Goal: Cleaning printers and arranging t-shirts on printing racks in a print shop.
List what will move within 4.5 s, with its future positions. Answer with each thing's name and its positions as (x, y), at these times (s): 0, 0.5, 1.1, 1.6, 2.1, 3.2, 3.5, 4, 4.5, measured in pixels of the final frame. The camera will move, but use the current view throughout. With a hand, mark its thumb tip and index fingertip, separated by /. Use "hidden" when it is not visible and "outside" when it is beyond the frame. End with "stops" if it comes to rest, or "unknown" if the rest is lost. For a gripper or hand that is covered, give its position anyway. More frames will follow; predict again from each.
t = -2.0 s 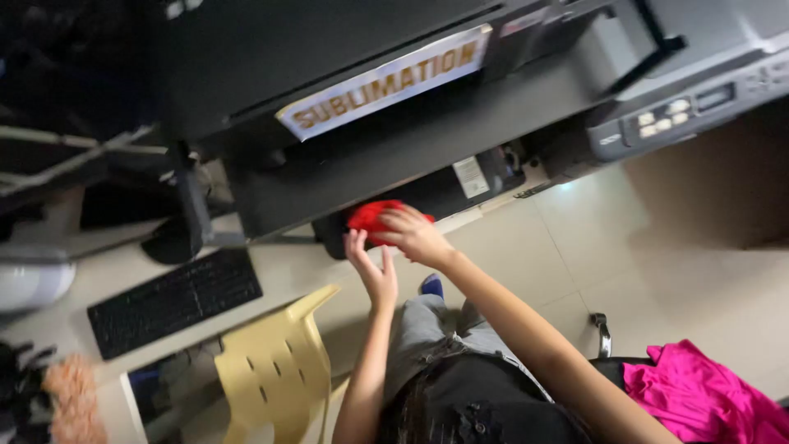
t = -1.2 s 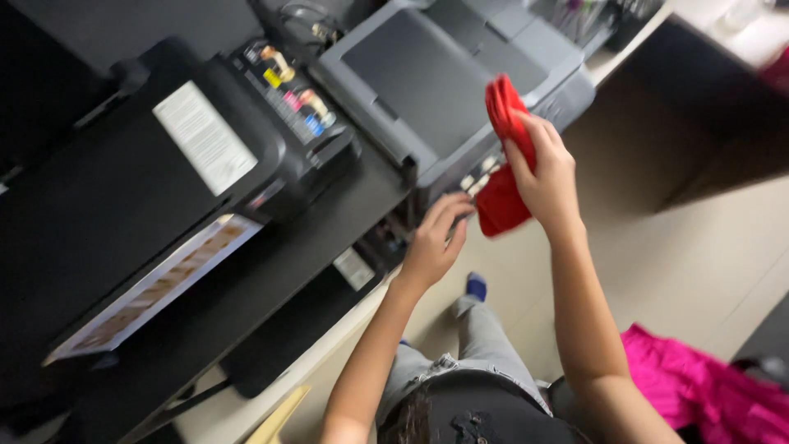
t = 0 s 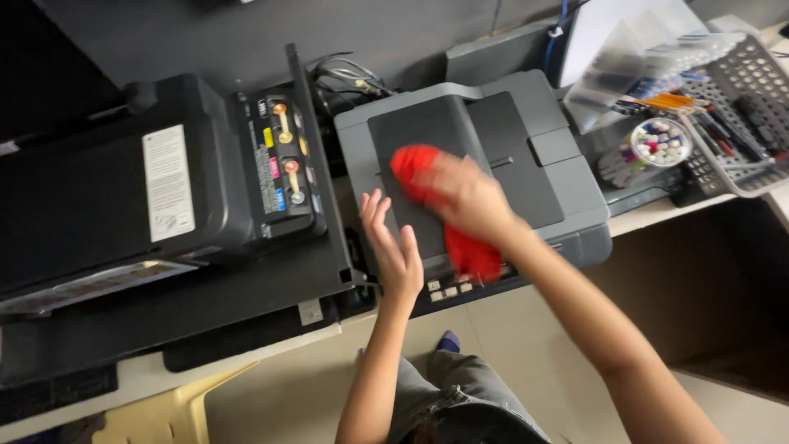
red cleaning cloth: (444, 210) (392, 203) (504, 123) (530, 202) (507, 131) (753, 438) outside outside outside
left hand: (407, 224)/(387, 200) (404, 225)/(381, 200) (527, 216)/(518, 184) (542, 223)/(530, 192) (538, 229)/(527, 200) (724, 413)/(725, 399) outside outside outside
right hand: (429, 203)/(419, 179) (384, 211)/(368, 190) (500, 118)/(492, 92) (532, 210)/(519, 187) (504, 118)/(504, 89) (773, 428)/outside outside outside outside

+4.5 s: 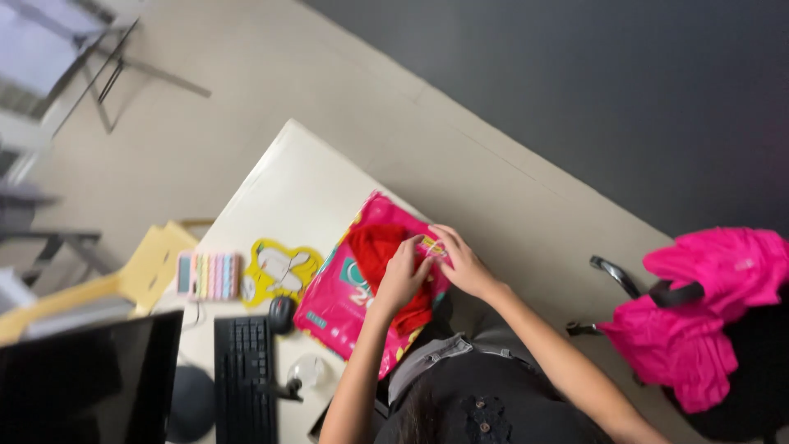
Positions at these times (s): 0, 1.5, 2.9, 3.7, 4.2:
large pink t-shirt: (721, 261) (682, 394) outside outside outside
left hand: (431, 260)/(420, 236) (622, 396)/(625, 386) outside outside outside
right hand: (439, 258)/(432, 225) (639, 398)/(646, 394) outside outside outside

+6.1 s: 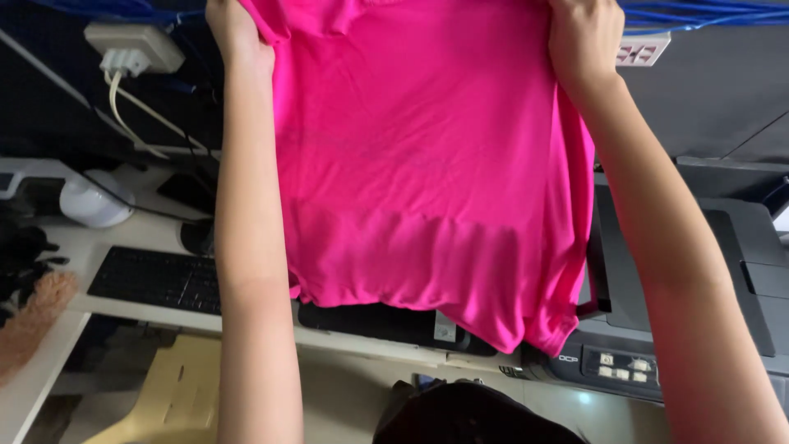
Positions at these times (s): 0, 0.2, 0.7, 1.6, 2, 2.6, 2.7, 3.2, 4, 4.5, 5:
large pink t-shirt: (425, 160) (428, 150) (429, 146) (430, 152) (433, 158) (438, 162) (436, 156) (441, 145) (430, 151) (413, 140) (429, 125)
left hand: outside outside outside (372, 70)/(371, 54) (369, 29)/outside (350, 36)/(337, 59) (332, 36)/(334, 50) (327, 63)/(339, 62) (316, 248)/(307, 235) (390, 275)/(392, 255) (563, 271)/(576, 247)
right hand: (562, 10)/(552, 0) (560, 3)/outside (522, 27)/outside (448, 24)/outside (406, 32)/outside (410, 6)/outside (408, 12)/outside (323, 195)/(288, 157) (402, 254)/(371, 239) (538, 265)/(534, 262) (577, 94)/(570, 89)

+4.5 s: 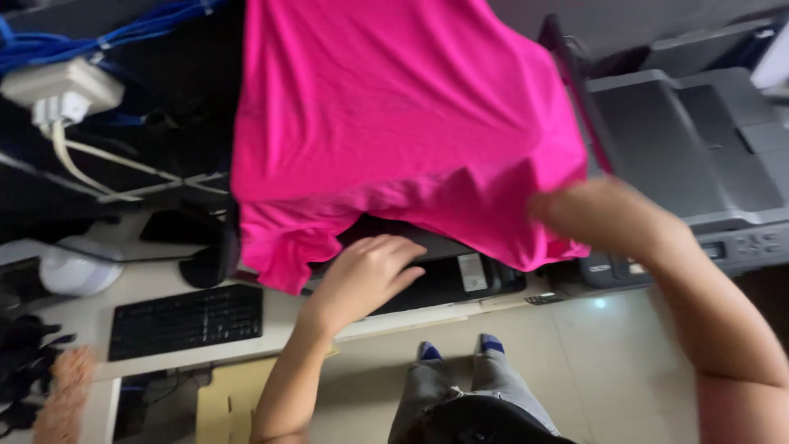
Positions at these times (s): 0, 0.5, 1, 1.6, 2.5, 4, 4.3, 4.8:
large pink t-shirt: (401, 123) (401, 105) (418, 103) (428, 112) (402, 116) (386, 139) (382, 156) (388, 162)
left hand: (418, 269)/(412, 249) (575, 211)/(581, 185) (601, 203)/(605, 190) (362, 215)/(359, 201) (323, 195)/(331, 185) (305, 221)/(310, 214) (299, 242)/(306, 241) (307, 229)/(309, 229)
right hand: (556, 212)/(549, 211) (528, 37)/(520, 34) (521, 22)/(517, 8) (536, 257)/(510, 214) (479, 160)/(450, 159) (496, 182)/(480, 175) (511, 214)/(512, 196) (537, 218)/(543, 205)

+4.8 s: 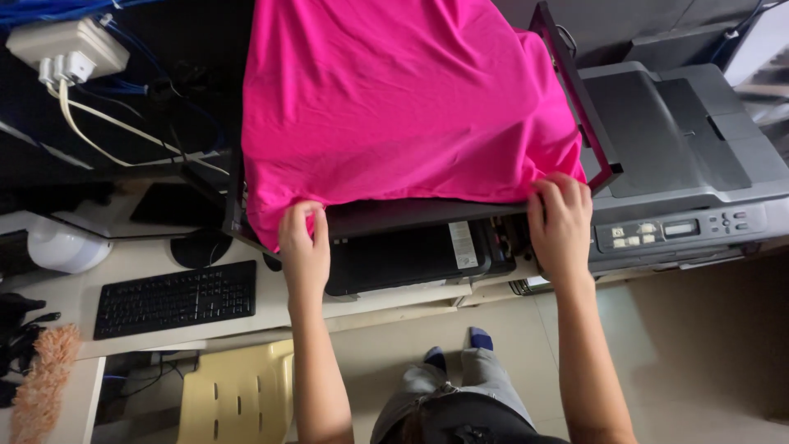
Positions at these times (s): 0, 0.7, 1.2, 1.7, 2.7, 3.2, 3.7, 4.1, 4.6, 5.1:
large pink t-shirt: (401, 109) (476, 197) stops
left hand: (319, 209)/(320, 210) (329, 227)/(316, 219) (470, 291)/(472, 282) outside outside outside outside outside outside outside
right hand: (533, 196)/(539, 183) (494, 225)/(495, 199) (493, 290)/(496, 264) outside outside outside outside outside outside outside

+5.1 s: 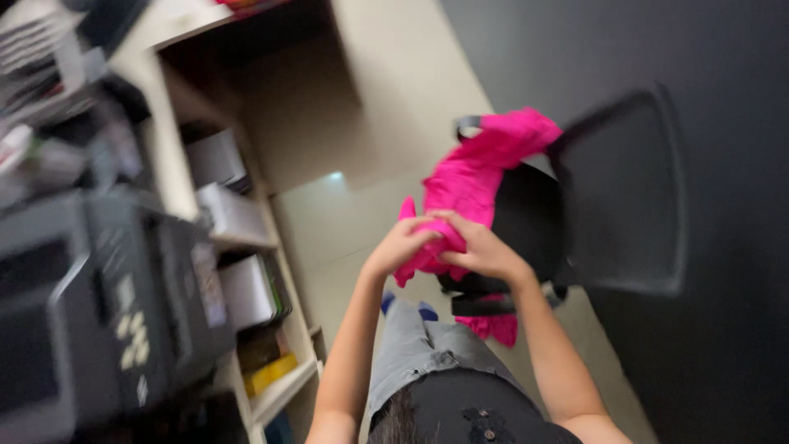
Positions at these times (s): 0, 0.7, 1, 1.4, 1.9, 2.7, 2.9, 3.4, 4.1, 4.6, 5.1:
small pink t-shirt cloth: (428, 244) outside outside outside outside outside outside outside outside outside outside
left hand: (437, 235)/(442, 231) (276, 443)/(274, 428) outside outside outside outside outside outside outside outside outside
right hand: (443, 256)/(437, 213) (279, 412)/(274, 407) outside outside outside outside outside outside outside (157, 430)/(134, 426) (160, 386)/(145, 381)

